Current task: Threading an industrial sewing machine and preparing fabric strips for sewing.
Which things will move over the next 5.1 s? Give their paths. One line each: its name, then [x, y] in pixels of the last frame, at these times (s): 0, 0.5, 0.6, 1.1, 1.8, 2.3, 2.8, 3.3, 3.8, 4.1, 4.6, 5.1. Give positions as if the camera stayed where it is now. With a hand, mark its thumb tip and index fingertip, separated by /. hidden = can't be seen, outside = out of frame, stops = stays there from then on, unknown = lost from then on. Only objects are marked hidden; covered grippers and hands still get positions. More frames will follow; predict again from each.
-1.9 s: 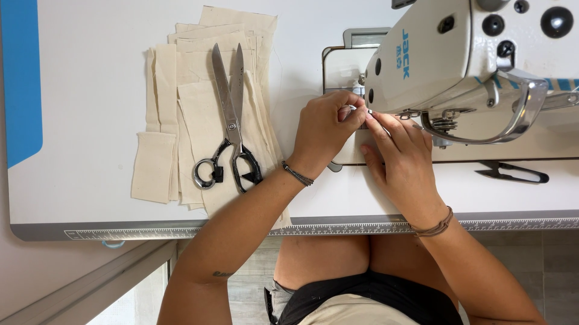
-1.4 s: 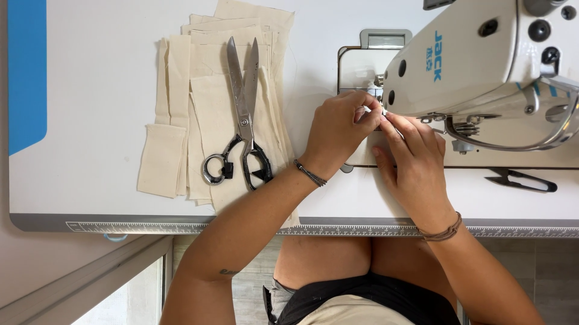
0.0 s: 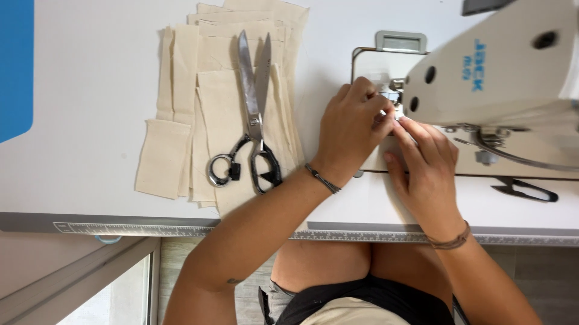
white sewing thread: [395, 116] [394, 109] [393, 108] [408, 116] [412, 123] [408, 119] [406, 119] [407, 119] [406, 113] [408, 117] [392, 91] [393, 103]
left hand: [391, 112]/[386, 110] [386, 106]/[381, 110] [386, 105]/[379, 110] [382, 106]/[377, 115] [383, 105]/[377, 113] [382, 106]/[378, 118] [383, 105]/[377, 116] [388, 112]/[381, 118] [379, 109]/[384, 116] [392, 112]/[387, 112] [383, 96]/[389, 88] [387, 104]/[385, 107]
right hand: [387, 153]/[394, 124] [391, 147]/[392, 123] [390, 146]/[392, 123] [415, 128]/[424, 122] [432, 131]/[445, 121] [418, 122]/[425, 122] [414, 122]/[417, 124] [410, 122]/[421, 118] [409, 117]/[412, 121] [419, 125]/[442, 133] [501, 137]/[505, 105] [430, 140]/[442, 146]

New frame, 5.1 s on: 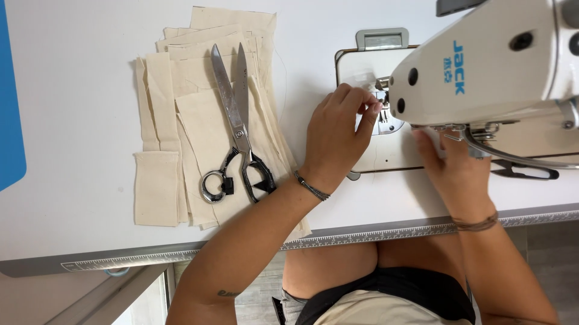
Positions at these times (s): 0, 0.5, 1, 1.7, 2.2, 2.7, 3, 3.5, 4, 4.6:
large steel scissors with black handles: [241, 133] [241, 133] [241, 133] [241, 133] [241, 133] [241, 133] [243, 133] [117, 176] [71, 193] [81, 198]
cream fabric strip: [233, 157] [233, 157] [233, 157] [233, 157] [233, 157] [233, 157] [233, 157] [244, 162] [260, 149] [381, 218]
white sewing thread: [380, 102] [388, 121] hidden hidden hidden hidden hidden hidden hidden hidden
left hand: [374, 104]/[373, 107] [388, 119]/[376, 124] [331, 83]/[339, 82] [372, 74]/[357, 30] [367, 111]/[343, 73] [307, 196]/[267, 169] [276, 177]/[230, 168] [155, 206]/[119, 211] [114, 204]/[64, 214] [391, 196]/[380, 185]
right hand: [422, 132]/[435, 137] [402, 143]/[392, 132] [413, 194]/[419, 178] [507, 206]/[534, 151] [422, 145]/[443, 103] [390, 241]/[386, 212] [276, 197]/[268, 173] [268, 193]/[290, 167] [307, 158]/[303, 161] [417, 209]/[419, 197]

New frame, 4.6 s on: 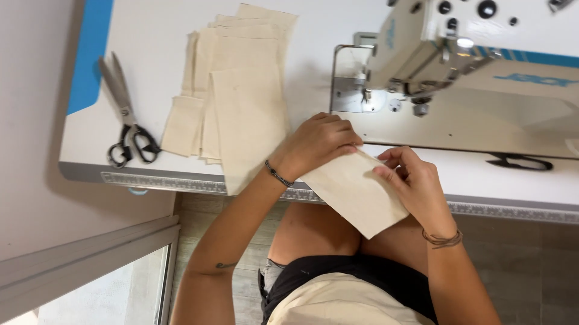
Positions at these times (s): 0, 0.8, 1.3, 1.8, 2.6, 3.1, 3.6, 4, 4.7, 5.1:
cream fabric strip: [355, 185] [351, 173] [351, 173] [349, 171] [347, 175] [344, 177] [349, 173] [353, 172] [355, 171] [353, 157]
left hand: [358, 153]/[352, 146] [366, 139]/[364, 146] [371, 162]/[357, 148] [360, 135]/[358, 131] [362, 124]/[372, 118] [356, 120]/[366, 111] [374, 134]/[368, 121] [367, 164]/[363, 135] [332, 109]/[297, 73] [373, 158]/[372, 117]
right hand: [379, 168]/[383, 161] [392, 201]/[382, 191] [394, 204]/[384, 196] [379, 215]/[374, 207] [364, 227]/[363, 208] [361, 232]/[359, 210] [360, 222]/[361, 202] [355, 197]/[369, 159] [366, 204]/[375, 169] [373, 178]/[373, 146]

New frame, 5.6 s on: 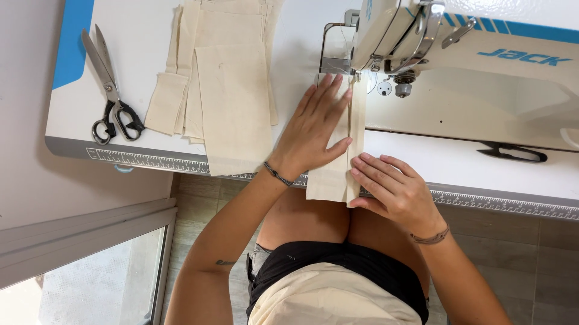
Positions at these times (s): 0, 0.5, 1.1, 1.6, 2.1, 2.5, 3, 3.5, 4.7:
cream fabric strip: [337, 138] [343, 137] [344, 137] [345, 149] [345, 151] [346, 151] [348, 151] [348, 152] [349, 159]
left hand: [351, 137]/[354, 95] [359, 132]/[346, 130] [354, 129]/[347, 120] [356, 147]/[366, 127] [358, 127]/[347, 123] [362, 110]/[353, 109] [361, 108]/[352, 105] [361, 102]/[351, 105] [368, 146]/[362, 141]
right hand: [347, 201]/[350, 172] [339, 211]/[344, 171] [336, 214]/[338, 173] [362, 150]/[367, 123] [353, 152]/[361, 114] [352, 155]/[364, 113] [354, 154]/[364, 114] [354, 153]/[364, 114] [368, 162]/[366, 122]

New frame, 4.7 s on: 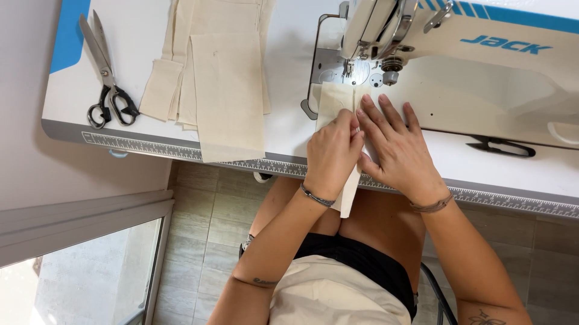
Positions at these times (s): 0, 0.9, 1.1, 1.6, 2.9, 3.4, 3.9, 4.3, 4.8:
cream fabric strip: [340, 149] [341, 146] [342, 149] [336, 146] [343, 135] [344, 133] [343, 133] [339, 132] [333, 143]
left hand: [359, 136]/[353, 131] [356, 137]/[348, 128] [358, 142]/[354, 126] [356, 170]/[355, 131] [354, 148]/[366, 130] [354, 148]/[364, 127] [354, 149]/[360, 127] [356, 152]/[357, 124] [350, 173]/[351, 137]
right hand: [358, 152]/[358, 112] [359, 154]/[359, 110] [356, 155]/[359, 109] [361, 142]/[354, 106] [373, 178]/[365, 162] [370, 179]/[362, 173] [361, 184]/[369, 174] [351, 188]/[345, 182] [341, 165]/[352, 122]

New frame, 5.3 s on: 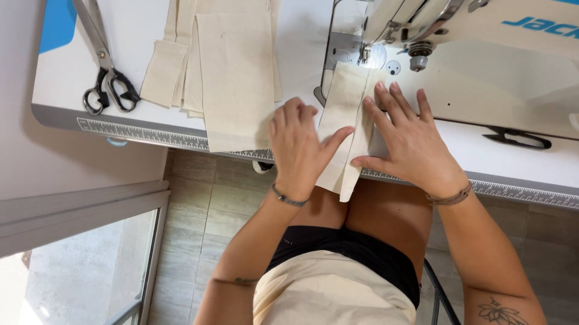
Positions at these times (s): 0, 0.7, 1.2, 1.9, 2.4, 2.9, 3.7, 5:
cream fabric strip: [346, 129] [357, 137] [358, 137] [348, 133] [350, 135] [348, 133] [352, 134] [354, 135]
left hand: [353, 130]/[314, 117] [345, 121]/[366, 92] [351, 112]/[364, 78] [346, 105]/[355, 90] [359, 134]/[375, 104] [364, 133]/[359, 87] [373, 132]/[365, 86] [329, 188]/[334, 188]
right hand: [350, 164]/[365, 103] [359, 170]/[362, 109] [359, 170]/[375, 116] [364, 125]/[365, 99] [366, 125]/[368, 103] [365, 124]/[362, 97] [364, 124]/[367, 92] [364, 127]/[355, 88]

